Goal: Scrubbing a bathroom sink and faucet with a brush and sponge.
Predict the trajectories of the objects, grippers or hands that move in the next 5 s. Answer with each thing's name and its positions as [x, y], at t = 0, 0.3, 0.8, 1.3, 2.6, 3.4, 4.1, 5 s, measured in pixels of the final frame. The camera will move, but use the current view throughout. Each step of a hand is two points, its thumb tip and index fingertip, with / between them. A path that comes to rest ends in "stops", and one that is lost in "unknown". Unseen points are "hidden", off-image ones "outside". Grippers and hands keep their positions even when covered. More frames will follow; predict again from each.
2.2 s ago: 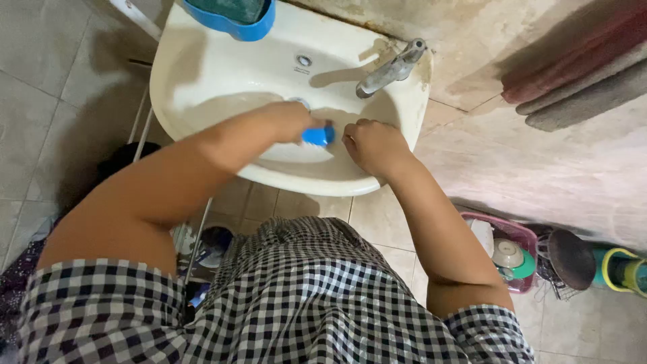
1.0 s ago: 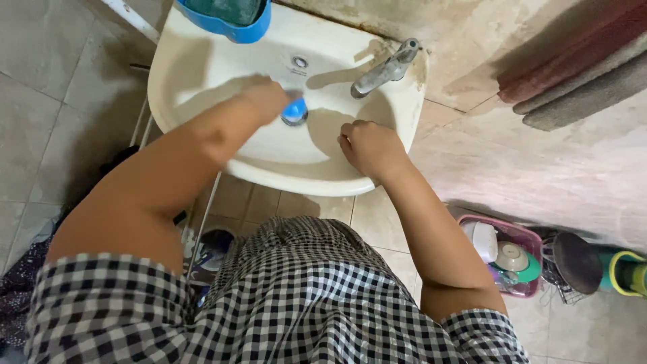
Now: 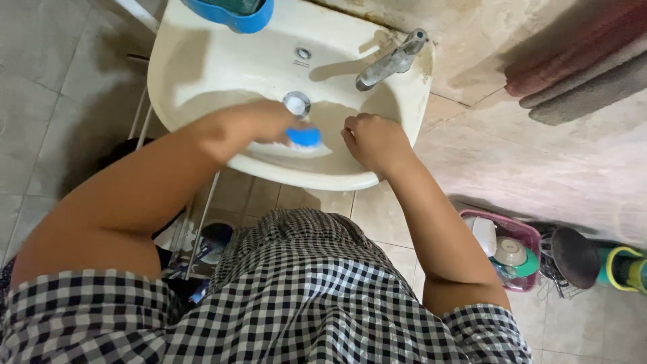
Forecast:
blue scrub brush with white bristles: [293, 136] [261, 125] [267, 135] [302, 150] [292, 153] [319, 158] [297, 156] [302, 155]
left hand: [306, 135]/[299, 133] [271, 117]/[272, 116] [266, 138]/[288, 128] [298, 159]/[319, 142] [249, 111]/[243, 120] stops
right hand: [346, 133]/[353, 136] [347, 132]/[354, 135] [348, 133]/[354, 134] [337, 129]/[341, 127] [283, 154]/[273, 138] [308, 156]/[300, 140] [287, 161]/[275, 135] [294, 163]/[282, 135]

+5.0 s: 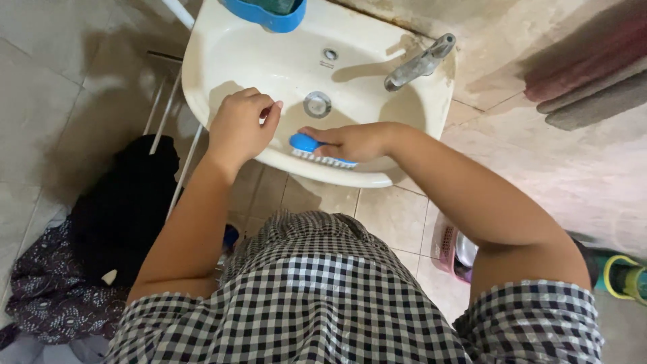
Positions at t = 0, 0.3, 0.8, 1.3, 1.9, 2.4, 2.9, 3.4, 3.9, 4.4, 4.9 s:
blue scrub brush with white bristles: [322, 150] [330, 146] [308, 145] [301, 143] [345, 151] [347, 147] [346, 148] [326, 139] [310, 137] [297, 133] [311, 135]
left hand: [279, 105]/[273, 113] [281, 103]/[272, 115] [283, 104]/[277, 111] [284, 105]/[278, 113] [288, 112]/[276, 124] [291, 107]/[280, 124] [289, 105]/[279, 123] [291, 100]/[282, 113] [276, 91]/[273, 100] stops
right hand: [316, 156]/[302, 130] [322, 151]/[311, 129] [299, 146]/[291, 124] [292, 145]/[285, 124] [336, 152]/[327, 133] [339, 148]/[327, 130] [333, 148]/[321, 133] [315, 138]/[303, 121] [301, 139]/[290, 118] [286, 130]/[279, 108] [300, 138]/[293, 115]

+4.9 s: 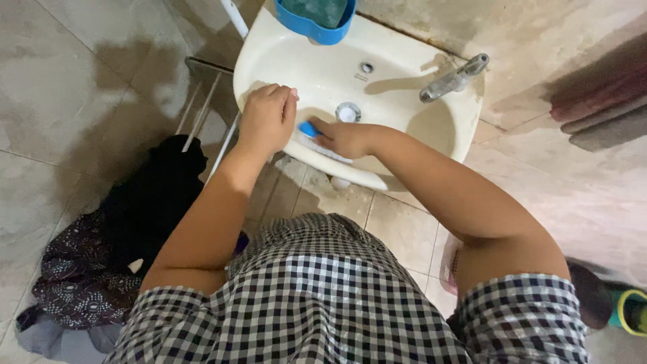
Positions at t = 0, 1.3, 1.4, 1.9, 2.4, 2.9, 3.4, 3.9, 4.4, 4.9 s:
blue scrub brush with white bristles: [326, 140] [381, 150] [360, 151] [344, 148] [338, 145] [345, 144] [363, 146] [367, 145] [366, 140] [353, 144]
left hand: [294, 94]/[291, 103] [316, 107]/[306, 121] [316, 107]/[305, 121] [313, 102]/[305, 115] stops
right hand: [315, 141]/[310, 119] [374, 150]/[364, 130] [354, 154]/[342, 134] [339, 150]/[324, 126] [331, 150]/[317, 121] [339, 149]/[323, 123] [358, 147]/[347, 126] [359, 147]/[350, 124] [363, 144]/[348, 122] [345, 148]/[333, 124]

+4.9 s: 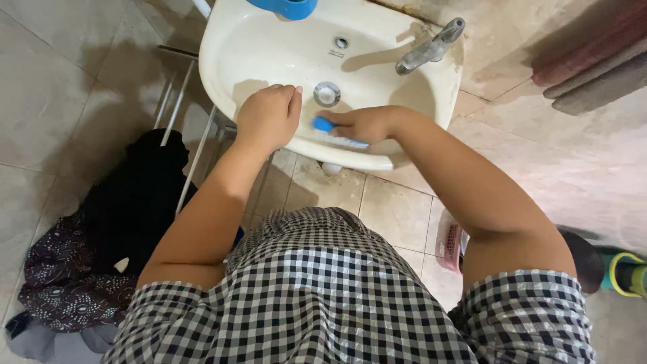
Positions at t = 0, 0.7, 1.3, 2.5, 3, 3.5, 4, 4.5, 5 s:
blue scrub brush with white bristles: [340, 131] [338, 136] [329, 120] [303, 127] [304, 123] [333, 87] [335, 105] [341, 109] [333, 119]
left hand: [298, 91]/[291, 105] [263, 71]/[260, 85] [278, 91]/[268, 103] [279, 86]/[272, 94] stops
right hand: [331, 136]/[318, 112] [330, 140]/[316, 118] [327, 127]/[312, 104] [301, 134]/[284, 106] [300, 133]/[285, 105] [322, 101]/[312, 81] [335, 112]/[324, 84] [342, 118]/[330, 91] [331, 127]/[320, 103]

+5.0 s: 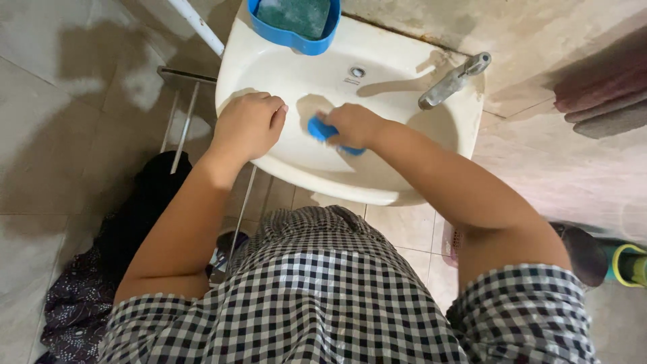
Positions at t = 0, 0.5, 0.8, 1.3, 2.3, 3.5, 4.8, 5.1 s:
blue scrub brush with white bristles: [335, 135] [317, 131] [323, 115] [390, 111] [324, 145] [339, 152] [325, 145] [325, 145]
right hand: [332, 144]/[321, 119] [313, 125]/[309, 110] [319, 121]/[308, 98] [373, 120]/[371, 117] [322, 146]/[311, 117] [331, 148]/[332, 126] [306, 145]/[301, 122] [306, 148]/[299, 123]

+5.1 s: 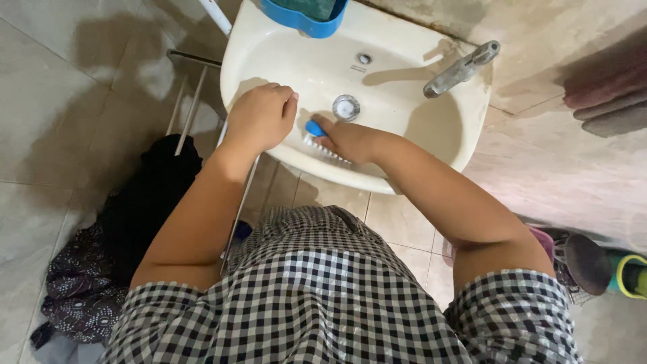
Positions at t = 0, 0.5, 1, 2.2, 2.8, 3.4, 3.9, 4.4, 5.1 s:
blue scrub brush with white bristles: [329, 140] [317, 142] [328, 141] [335, 129] [326, 138] [331, 125] [315, 136] [316, 135] [339, 116]
left hand: [294, 97]/[288, 105] [295, 100]/[289, 108] [296, 102]/[286, 112] [296, 100]/[290, 108] [297, 101]/[291, 108] [296, 97]/[292, 103] [296, 96]/[291, 105] [297, 96]/[290, 104] [293, 92]/[294, 93]
right hand: [310, 141]/[304, 116] [309, 138]/[306, 117] [311, 135]/[306, 117] [317, 134]/[318, 115] [314, 134]/[310, 112] [317, 131]/[319, 103] [305, 138]/[306, 112] [305, 137]/[300, 106] [329, 128]/[322, 103]

